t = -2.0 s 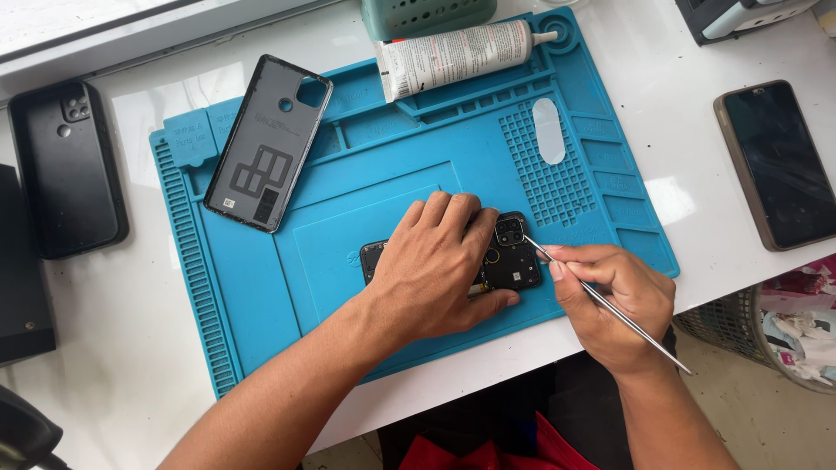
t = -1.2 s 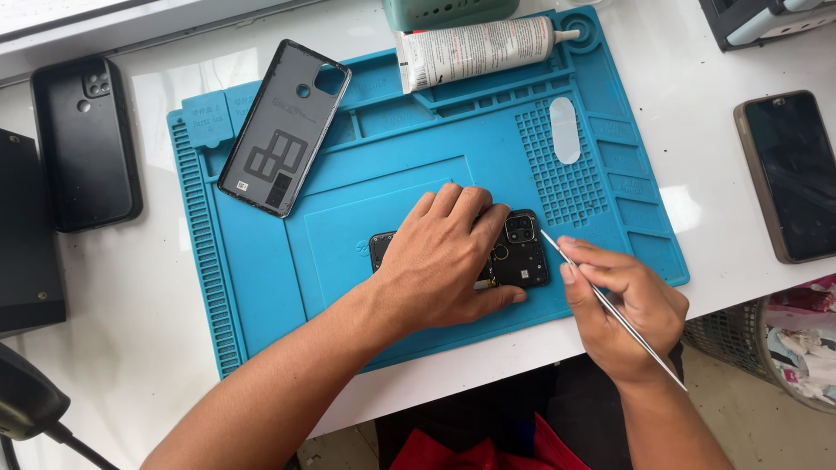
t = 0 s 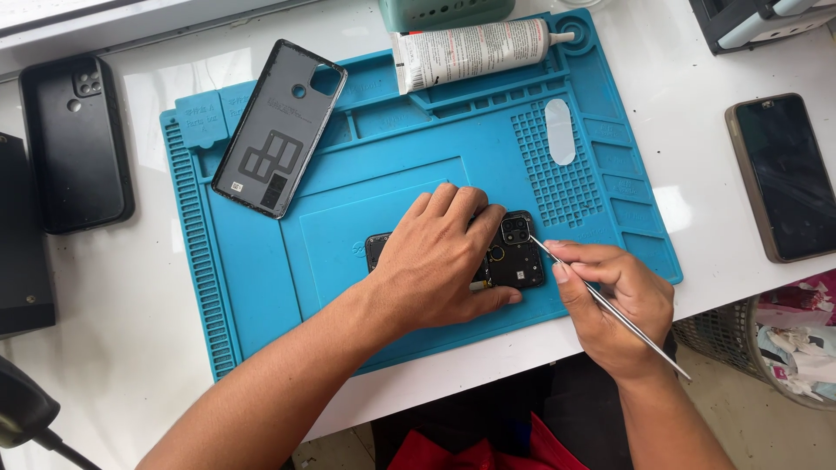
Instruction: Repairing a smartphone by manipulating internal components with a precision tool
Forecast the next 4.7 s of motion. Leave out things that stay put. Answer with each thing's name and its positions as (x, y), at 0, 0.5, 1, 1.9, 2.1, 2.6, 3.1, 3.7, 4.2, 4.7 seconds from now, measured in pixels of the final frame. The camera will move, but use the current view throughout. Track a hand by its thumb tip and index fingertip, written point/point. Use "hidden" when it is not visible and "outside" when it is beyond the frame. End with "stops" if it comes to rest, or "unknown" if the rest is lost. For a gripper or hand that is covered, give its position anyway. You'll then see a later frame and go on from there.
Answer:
metal tweezers: (610, 307) (592, 312) (609, 308) (603, 305) (593, 304) (612, 306) (636, 324) (638, 295) (625, 303) (619, 303)
left hand: (520, 303)/(495, 215) (519, 298)/(494, 217) (518, 301)/(495, 213) (518, 301)/(495, 217) (519, 300)/(494, 217) (524, 295)/(504, 211) (523, 255)/(522, 264) (543, 308)/(497, 247) (518, 310)/(490, 216) (520, 311)/(491, 217)
right hand: (558, 268)/(575, 274) (546, 265)/(558, 272) (558, 262)/(575, 269) (548, 262)/(564, 273) (544, 260)/(558, 268) (564, 264)/(581, 271) (573, 298)/(591, 295) (578, 263)/(603, 259) (564, 272)/(580, 276) (559, 272)/(574, 281)

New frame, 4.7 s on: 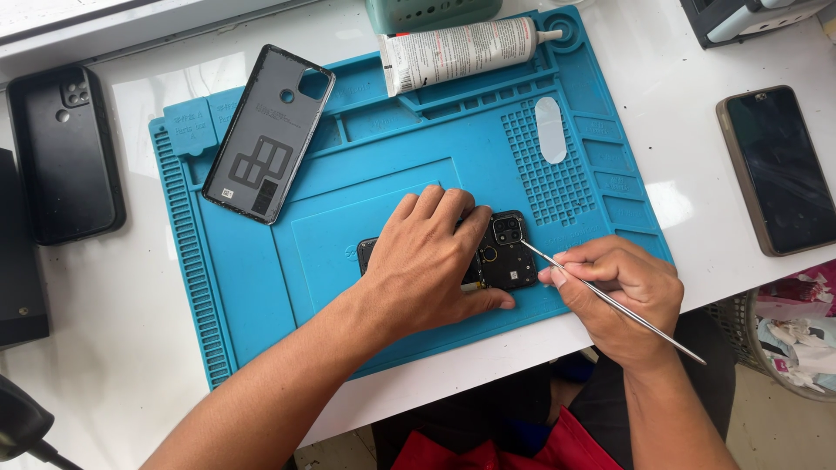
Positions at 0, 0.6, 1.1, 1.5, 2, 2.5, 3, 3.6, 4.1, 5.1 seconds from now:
metal tweezers: (613, 302) (617, 299) (611, 303) (616, 299) (614, 304) (611, 304) (613, 302) (634, 324) (632, 319) (638, 315)
left hand: (514, 311)/(483, 218) (514, 310)/(483, 216) (515, 310)/(482, 217) (516, 309)/(483, 216) (515, 309)/(483, 214) (515, 308)/(481, 218) (509, 314)/(487, 212) (475, 319)/(500, 248) (474, 320)/(503, 247) (478, 327)/(487, 229)
right hand: (552, 272)/(567, 280) (559, 269)/(573, 278) (552, 274)/(565, 284) (559, 268)/(573, 277) (555, 272)/(570, 283) (553, 272)/(568, 284) (556, 273)/(570, 286) (561, 307)/(580, 305) (564, 305)/(578, 302) (567, 305)/(585, 301)

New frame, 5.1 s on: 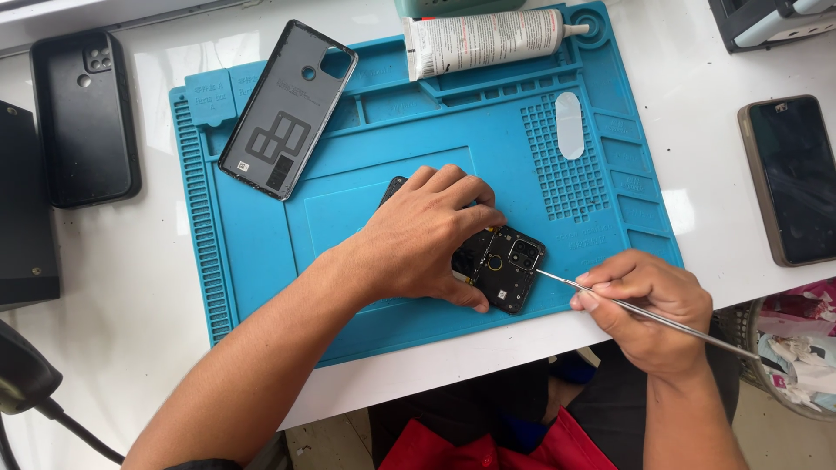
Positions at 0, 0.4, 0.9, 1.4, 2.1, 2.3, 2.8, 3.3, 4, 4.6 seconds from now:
metal tweezers: (648, 315) (641, 313) (639, 315) (625, 320) (651, 322) (639, 318) (633, 322) (648, 317) (634, 321) (645, 323)
right hand: (576, 301)/(595, 298) (572, 301)/(590, 297) (571, 303)/(587, 300) (560, 306)/(577, 303) (585, 297)/(601, 298) (576, 296)/(592, 301) (572, 302)/(585, 304) (584, 294)/(598, 294) (572, 298)/(588, 303) (576, 297)/(592, 302)

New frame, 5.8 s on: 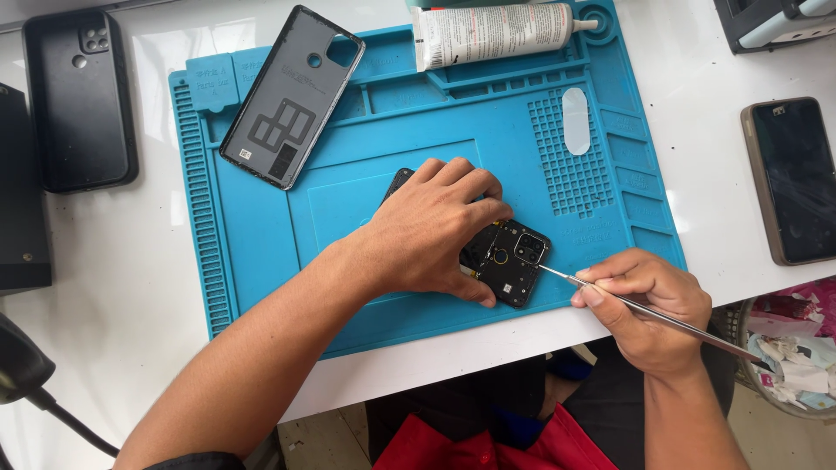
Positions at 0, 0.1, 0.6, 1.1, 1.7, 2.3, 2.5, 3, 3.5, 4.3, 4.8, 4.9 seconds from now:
metal tweezers: (652, 315) (653, 316) (649, 315) (641, 312) (651, 307) (646, 312) (648, 311) (639, 318) (642, 320) (638, 319) (623, 331) (622, 331)
left hand: (492, 311)/(507, 215) (493, 312)/(508, 216) (492, 312)/(507, 216) (492, 312)/(508, 216) (493, 311)/(509, 215) (540, 268)/(530, 265) (540, 261)/(526, 258) (526, 245)/(512, 242) (536, 257)/(516, 264) (541, 270)/(523, 270) (503, 221)/(494, 165) (502, 220)/(490, 171)
right hand: (587, 289)/(602, 294) (582, 289)/(600, 294) (578, 289)/(595, 298) (575, 293)/(585, 293) (584, 289)/(599, 291) (577, 289)/(593, 292) (581, 289)/(594, 292) (576, 290)/(592, 295) (574, 289)/(591, 294) (568, 290)/(588, 293) (562, 296)/(579, 302) (561, 296)/(579, 302)

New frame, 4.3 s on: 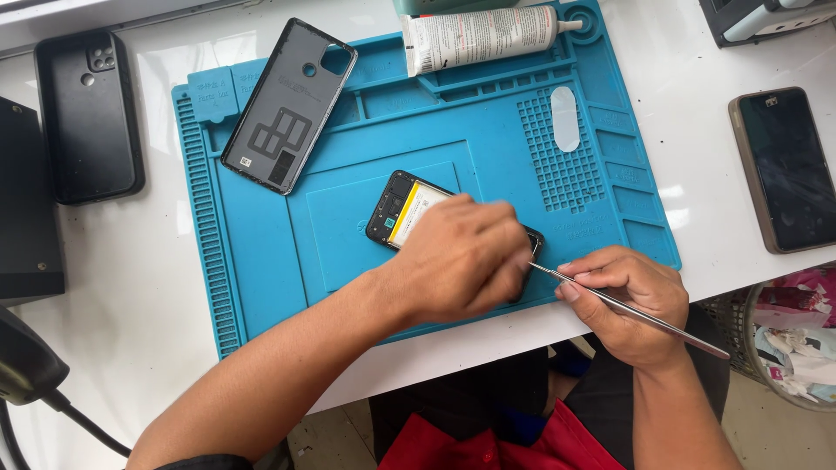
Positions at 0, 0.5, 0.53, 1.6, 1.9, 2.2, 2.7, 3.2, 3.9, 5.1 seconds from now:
metal tweezers: (630, 309) (615, 322) (614, 321) (620, 309) (629, 311) (622, 306) (616, 314) (597, 323) (602, 323) (589, 316)
left hand: (530, 263)/(513, 264) (495, 218)/(484, 164) (494, 217)/(480, 170) (488, 217)/(477, 208) (494, 219)/(477, 206) (522, 269)/(518, 247) (512, 237)/(500, 231) (487, 193)/(480, 194) (486, 200)/(477, 202) (502, 242)/(493, 240)
right hand: (561, 284)/(580, 285) (555, 289)/(572, 295) (554, 289)/(571, 295) (553, 282)/(573, 293) (569, 288)/(584, 290) (565, 286)/(580, 289) (553, 286)/(573, 292) (537, 285)/(558, 299) (541, 277)/(562, 299) (533, 273)/(551, 288)

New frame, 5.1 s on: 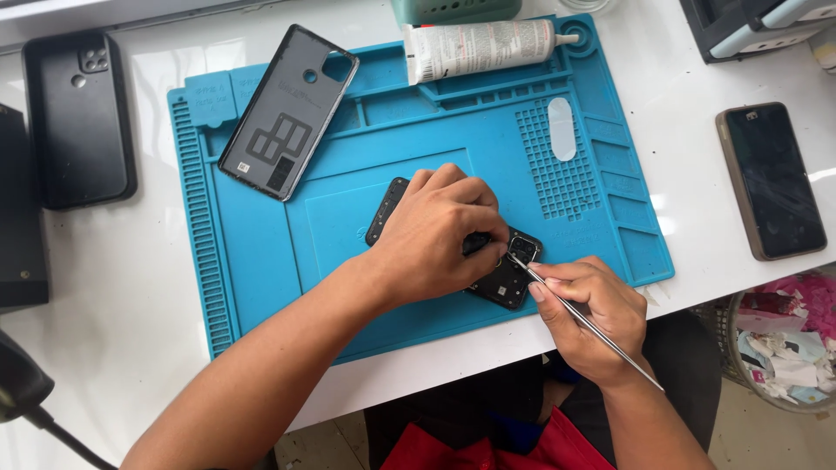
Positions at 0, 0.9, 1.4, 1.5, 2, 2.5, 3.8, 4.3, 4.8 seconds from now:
black smartphone with exposed internals: (455, 244) (453, 241) (471, 237) (467, 236) (453, 244) (453, 260) (470, 277) (474, 280) (471, 285)
metal tweezers: (587, 322) (612, 322) (645, 310) (647, 310) (652, 311) (657, 312) (651, 311) (645, 302) (632, 300)
left hand: (500, 250)/(491, 247) (512, 263)/(504, 256) (574, 341)/(535, 310) (556, 306)/(568, 258) (483, 308)/(492, 218) (515, 282)/(456, 225) (527, 284)/(465, 242) (534, 296)/(472, 242) (531, 289)/(466, 242)
right hand: (531, 281)/(549, 295) (559, 290)/(572, 293) (604, 283)/(613, 289) (605, 284)/(614, 289) (612, 285)/(618, 290) (618, 285)/(622, 287) (607, 288)/(615, 286) (593, 277)/(616, 270) (594, 283)/(601, 268)

